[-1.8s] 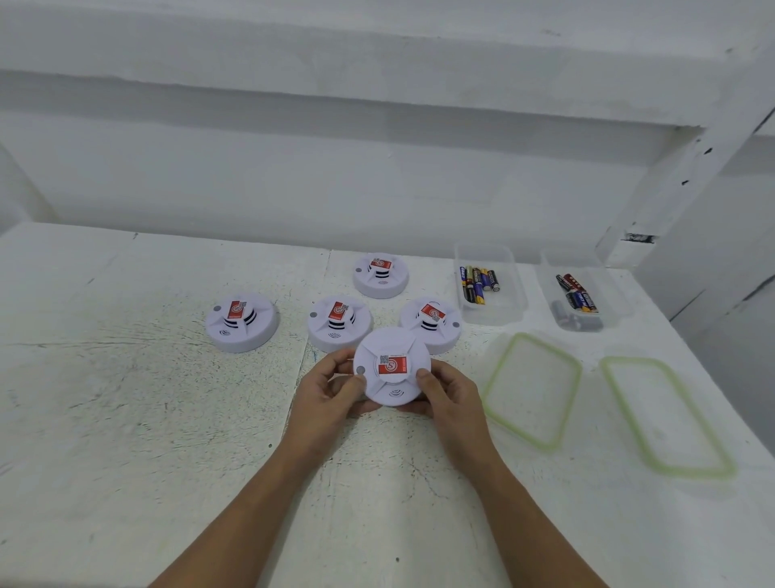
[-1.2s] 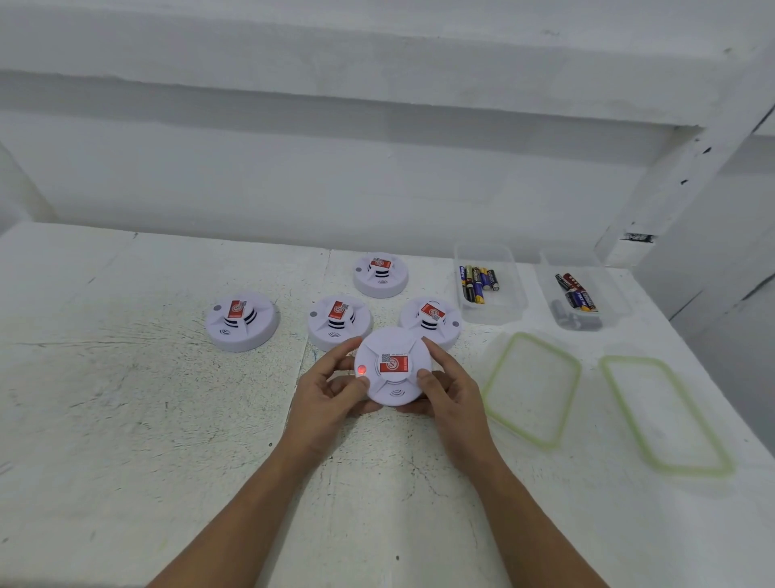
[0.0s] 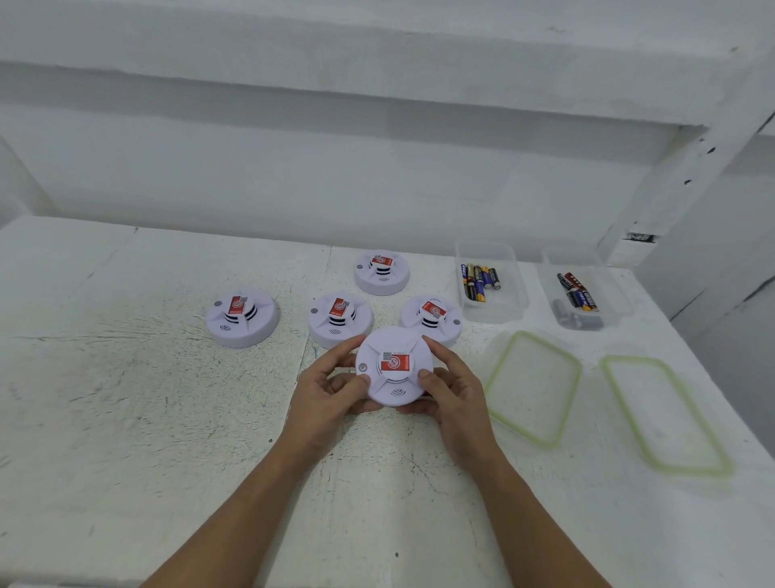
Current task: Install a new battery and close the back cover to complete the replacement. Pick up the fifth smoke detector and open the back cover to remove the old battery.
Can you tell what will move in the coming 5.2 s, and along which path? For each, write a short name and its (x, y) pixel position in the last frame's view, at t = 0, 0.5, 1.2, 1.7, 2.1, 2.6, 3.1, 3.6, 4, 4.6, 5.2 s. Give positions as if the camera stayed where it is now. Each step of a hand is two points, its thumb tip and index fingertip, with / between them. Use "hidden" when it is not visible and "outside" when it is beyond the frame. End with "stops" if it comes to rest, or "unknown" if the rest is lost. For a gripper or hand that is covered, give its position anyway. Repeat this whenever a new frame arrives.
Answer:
white round smoke detector: (395, 366) (394, 366) (394, 367) (393, 372) (335, 282) (293, 259) (295, 268) stops
white round smoke detector: (381, 272) (381, 272) (381, 272) (381, 272) (381, 272) (381, 272) (381, 272) (381, 272) (378, 269) (389, 261) (379, 311)
left hand: (368, 378)/(369, 339) (367, 380)/(368, 339) (367, 380)/(367, 339) (364, 379)/(361, 340) (301, 281)/(301, 251) (268, 255)/(275, 235) (272, 260)/(272, 250) (285, 238)/(277, 228) (351, 259)/(350, 246) (377, 255)/(374, 260) (360, 307)/(357, 286)
right hand: (419, 371)/(418, 339) (419, 370)/(417, 339) (419, 371)/(418, 340) (416, 381)/(415, 344) (351, 294)/(362, 261) (301, 259)/(311, 241) (317, 265)/(311, 261) (324, 251)/(324, 236) (382, 259)/(393, 257) (400, 259)/(403, 254) (412, 295)/(412, 306)

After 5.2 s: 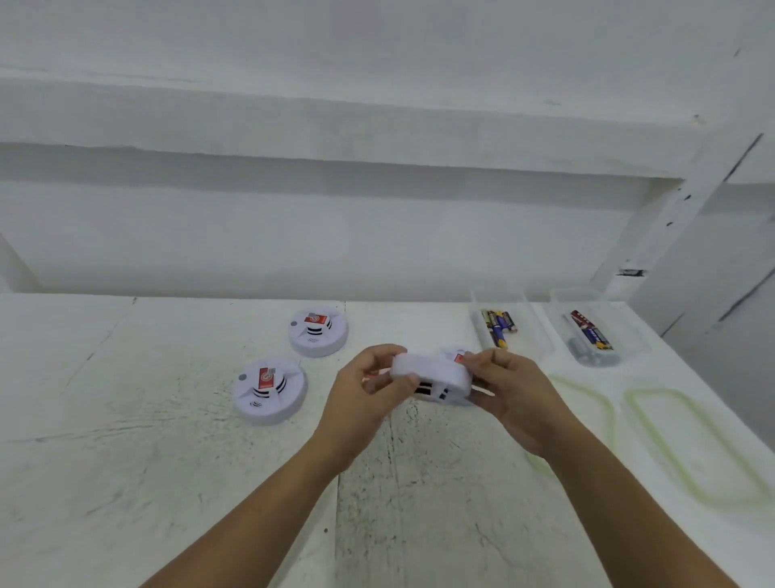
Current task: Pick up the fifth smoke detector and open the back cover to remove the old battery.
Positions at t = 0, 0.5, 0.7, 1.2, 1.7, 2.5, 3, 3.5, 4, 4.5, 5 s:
white round smoke detector: (431, 378) (448, 482) (448, 486) (446, 498) (443, 496) (441, 494) (452, 486) (461, 486) (460, 487) (460, 495) (459, 497)
white back cover plate: hidden (448, 472) (447, 478) (446, 495) (440, 491) (442, 488) (448, 484) (463, 479) (462, 481) (462, 486) (461, 489)
left hand: (416, 378)/(408, 355) (427, 536)/(414, 480) (430, 537)/(418, 472) (475, 583)/(439, 455) (492, 555)/(444, 444) (478, 552)/(451, 450) (501, 556)/(462, 442) (508, 547)/(468, 438) (506, 546)/(470, 437) (500, 535)/(479, 454) (493, 535)/(477, 460)
right hand: (464, 360)/(467, 372) (460, 482)/(469, 485) (459, 486)/(456, 480) (463, 521)/(460, 508) (467, 503)/(447, 488) (461, 502)/(447, 485) (498, 492)/(468, 482) (502, 491)/(456, 453) (503, 502)/(452, 455) (507, 530)/(446, 459) (508, 524)/(443, 462)

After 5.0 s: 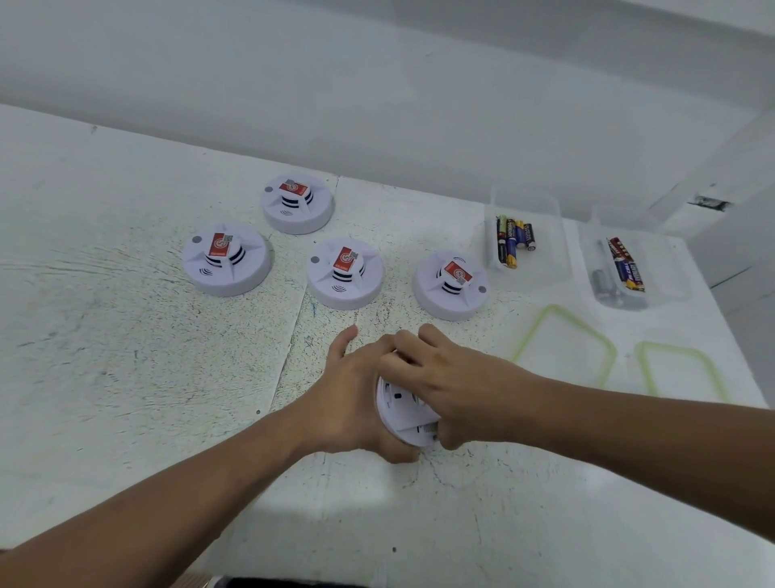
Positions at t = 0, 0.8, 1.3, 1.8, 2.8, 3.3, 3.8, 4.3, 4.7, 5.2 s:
white round smoke detector: (406, 409) (405, 410) (412, 398) (415, 404) (407, 404) (395, 398) (391, 404) (379, 388) (375, 387) (402, 382)
white back cover plate: (408, 402) (406, 408) (416, 402) (420, 405) (484, 382) (461, 391) (455, 414) (461, 424) (466, 433) (476, 447)
blue and yellow AA battery: hidden hidden hidden hidden (386, 408) (386, 408) (386, 408) (420, 362) (445, 327) (474, 286)
left hand: (427, 455)/(435, 378) (425, 456)/(427, 365) (425, 456)/(431, 361) (431, 456)/(427, 385) (423, 469)/(421, 364) (408, 466)/(381, 339) (405, 477)/(389, 346) (416, 436)/(404, 345) (419, 433)/(395, 350) (416, 442)/(392, 336)
right hand: (451, 446)/(395, 372) (456, 439)/(393, 375) (419, 422)/(396, 365) (422, 429)/(410, 369) (467, 378)/(472, 338) (439, 421)/(463, 393) (467, 371)/(461, 372) (383, 353)/(384, 358) (383, 357)/(388, 356) (472, 264)/(482, 257)

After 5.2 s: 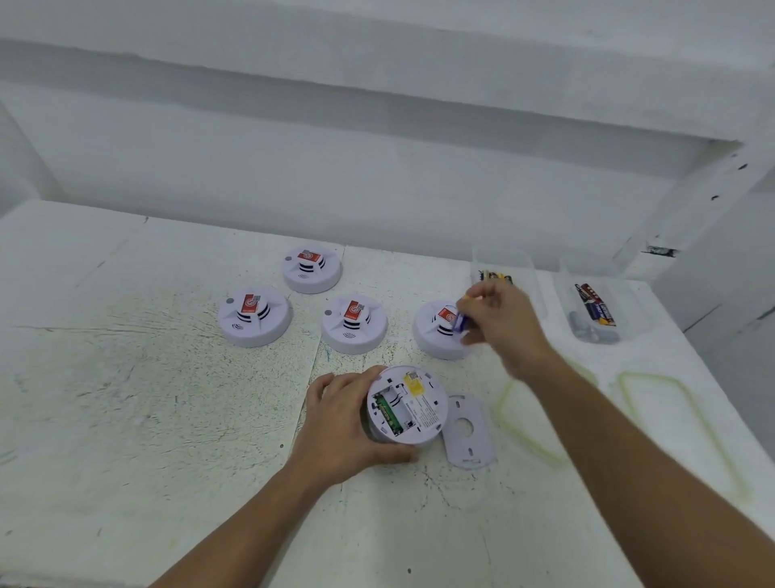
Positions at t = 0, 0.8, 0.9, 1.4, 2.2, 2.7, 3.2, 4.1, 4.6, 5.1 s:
white round smoke detector: (407, 406) (407, 403) (408, 403) (407, 404) (399, 406) (388, 412) (382, 409) (392, 405) (408, 404) (410, 400)
green AA battery: (389, 415) (389, 415) (389, 415) (389, 415) (389, 415) (387, 417) (390, 414) (395, 410) (485, 294) (497, 298)
right hand: (458, 306)/(466, 300) (513, 288)/(511, 285) (516, 288)/(512, 284) (517, 282)/(513, 283) (408, 412)/(395, 408) (415, 414)/(404, 417) (411, 441)/(404, 422) (418, 415)/(404, 418) (497, 304)/(491, 296) (513, 291)/(514, 291)

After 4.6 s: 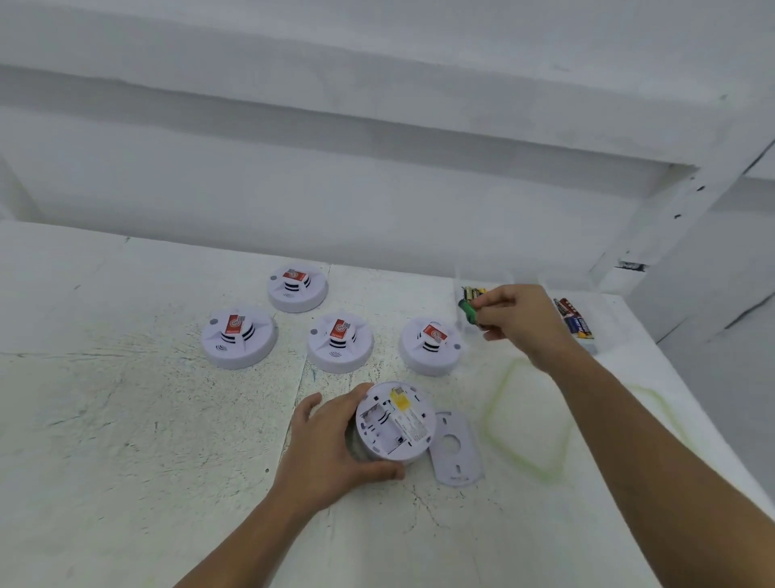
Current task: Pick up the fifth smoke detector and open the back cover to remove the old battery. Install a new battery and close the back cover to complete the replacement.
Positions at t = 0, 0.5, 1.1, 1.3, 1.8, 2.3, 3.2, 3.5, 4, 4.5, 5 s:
white round smoke detector: (395, 422) (397, 418) (400, 417) (403, 416) (410, 415) (408, 415) (390, 416) stops
green AA battery: (469, 310) (480, 314) (491, 317) stops
black AA battery: hidden hidden hidden hidden (559, 299) (555, 291) (397, 416) (381, 430) stops
left hand: (412, 472)/(382, 387) (415, 471)/(386, 387) (420, 470)/(389, 386) (422, 472)/(389, 387) (427, 479)/(395, 374) (429, 473)/(387, 379) (417, 465)/(396, 385) (409, 466)/(380, 376) (386, 454)/(382, 383) stops
right hand: (480, 320)/(474, 312) (495, 307)/(496, 306) (499, 307)/(501, 314) (520, 273)/(513, 277) (572, 305)/(569, 311) (574, 298)/(566, 300) (409, 424)/(398, 412) (387, 441)/(379, 427) (387, 439)/(373, 426) stops

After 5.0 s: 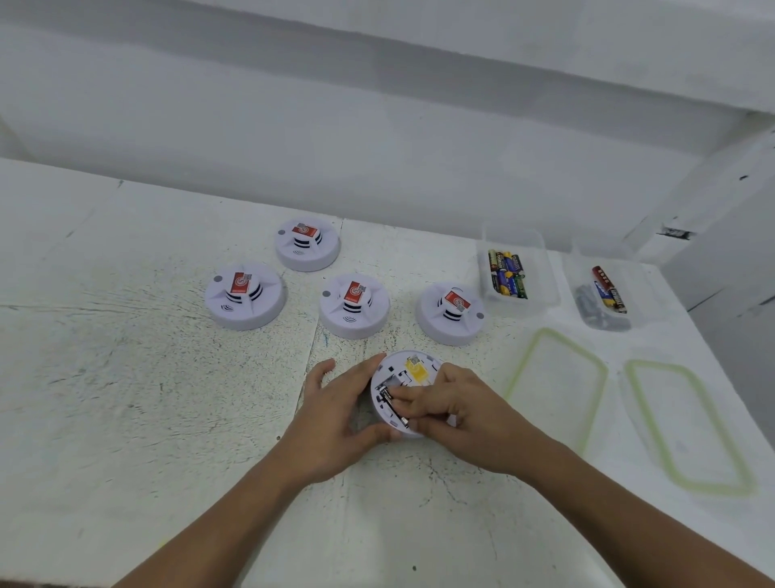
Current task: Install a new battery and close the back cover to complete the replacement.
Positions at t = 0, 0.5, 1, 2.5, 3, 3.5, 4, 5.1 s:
white round smoke detector: (406, 392) (408, 394) (427, 395) (413, 396) (407, 397) stops
blue and yellow AA battery: (605, 296) (605, 296) (605, 296) (419, 368) (404, 388) (401, 391) (407, 400) (407, 401)
left hand: (410, 429)/(399, 351) (418, 438)/(404, 359) (429, 443)/(418, 352) (432, 446)/(397, 340) (431, 448)/(392, 336) (431, 433)/(393, 344) (431, 434)/(391, 347) (430, 435)/(393, 353)
right hand: (407, 417)/(387, 401) (410, 413)/(392, 402) (625, 251)/(609, 250) (411, 365)/(416, 348) (393, 385)/(399, 373) (394, 394)/(392, 375) (389, 376)/(397, 379) (389, 375)/(393, 349)

